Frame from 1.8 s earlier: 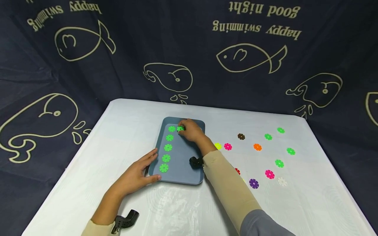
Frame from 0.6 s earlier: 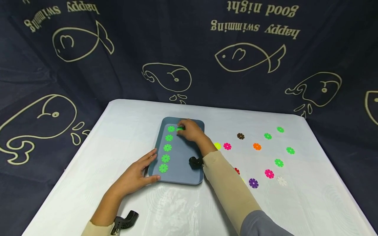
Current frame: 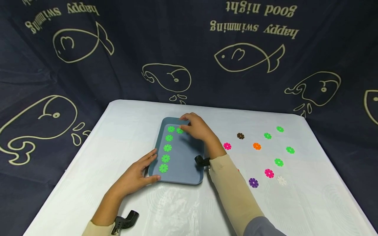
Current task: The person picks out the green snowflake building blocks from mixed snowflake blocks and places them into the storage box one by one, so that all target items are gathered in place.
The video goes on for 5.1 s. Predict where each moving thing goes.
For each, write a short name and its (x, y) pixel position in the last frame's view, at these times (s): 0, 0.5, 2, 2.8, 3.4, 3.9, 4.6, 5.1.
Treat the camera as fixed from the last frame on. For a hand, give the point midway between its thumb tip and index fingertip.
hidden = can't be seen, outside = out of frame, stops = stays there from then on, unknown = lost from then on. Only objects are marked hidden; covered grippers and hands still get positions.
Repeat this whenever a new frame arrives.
right hand: (180, 123) (197, 124) (274, 152) (280, 164) stops

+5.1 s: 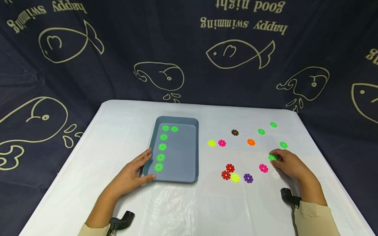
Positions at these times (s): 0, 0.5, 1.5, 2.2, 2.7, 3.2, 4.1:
green snowflake block: (272, 157) (272, 157) (270, 157) (270, 157) (270, 157) (267, 152) (243, 139)
right hand: (272, 160) (271, 160) (271, 160) (270, 160) (270, 161) (266, 154) (243, 141)

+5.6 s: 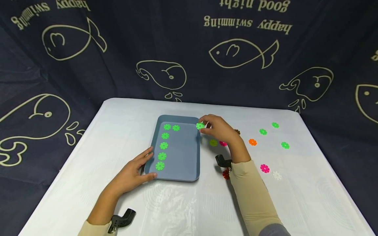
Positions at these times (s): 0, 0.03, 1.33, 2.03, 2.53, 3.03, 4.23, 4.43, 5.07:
green snowflake block: (200, 126) (200, 126) (175, 129) (174, 135) stops
right hand: (200, 128) (199, 128) (174, 130) (173, 136) (173, 137) (173, 136) (173, 135) (175, 130) (204, 123)

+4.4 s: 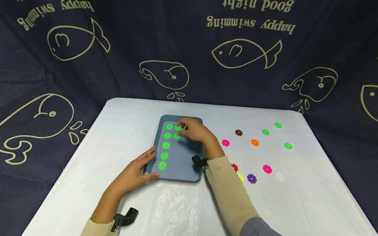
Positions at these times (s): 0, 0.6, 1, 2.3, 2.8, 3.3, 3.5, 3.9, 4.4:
right hand: (177, 130) (206, 123) (236, 126) (290, 145) stops

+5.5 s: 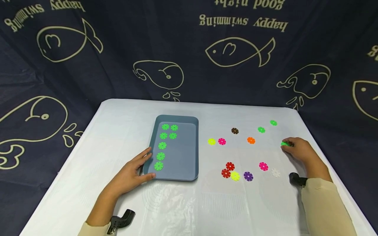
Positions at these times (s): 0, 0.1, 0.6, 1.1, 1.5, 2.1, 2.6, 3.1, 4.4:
green snowflake block: (285, 144) (285, 144) (284, 144) (275, 137) (262, 132) (241, 129) (223, 128) (209, 128) (182, 140)
right hand: (285, 145) (285, 145) (283, 146) (274, 138) (261, 133) (241, 130) (221, 130) (208, 131) (180, 142)

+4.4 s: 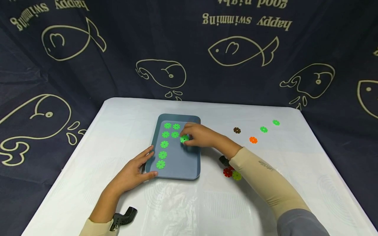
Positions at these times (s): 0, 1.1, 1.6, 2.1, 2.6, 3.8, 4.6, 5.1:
green snowflake block: (184, 139) (175, 142) stops
right hand: (182, 141) (172, 145) (172, 144) (172, 144) (178, 134) (233, 125) (263, 125) (266, 128)

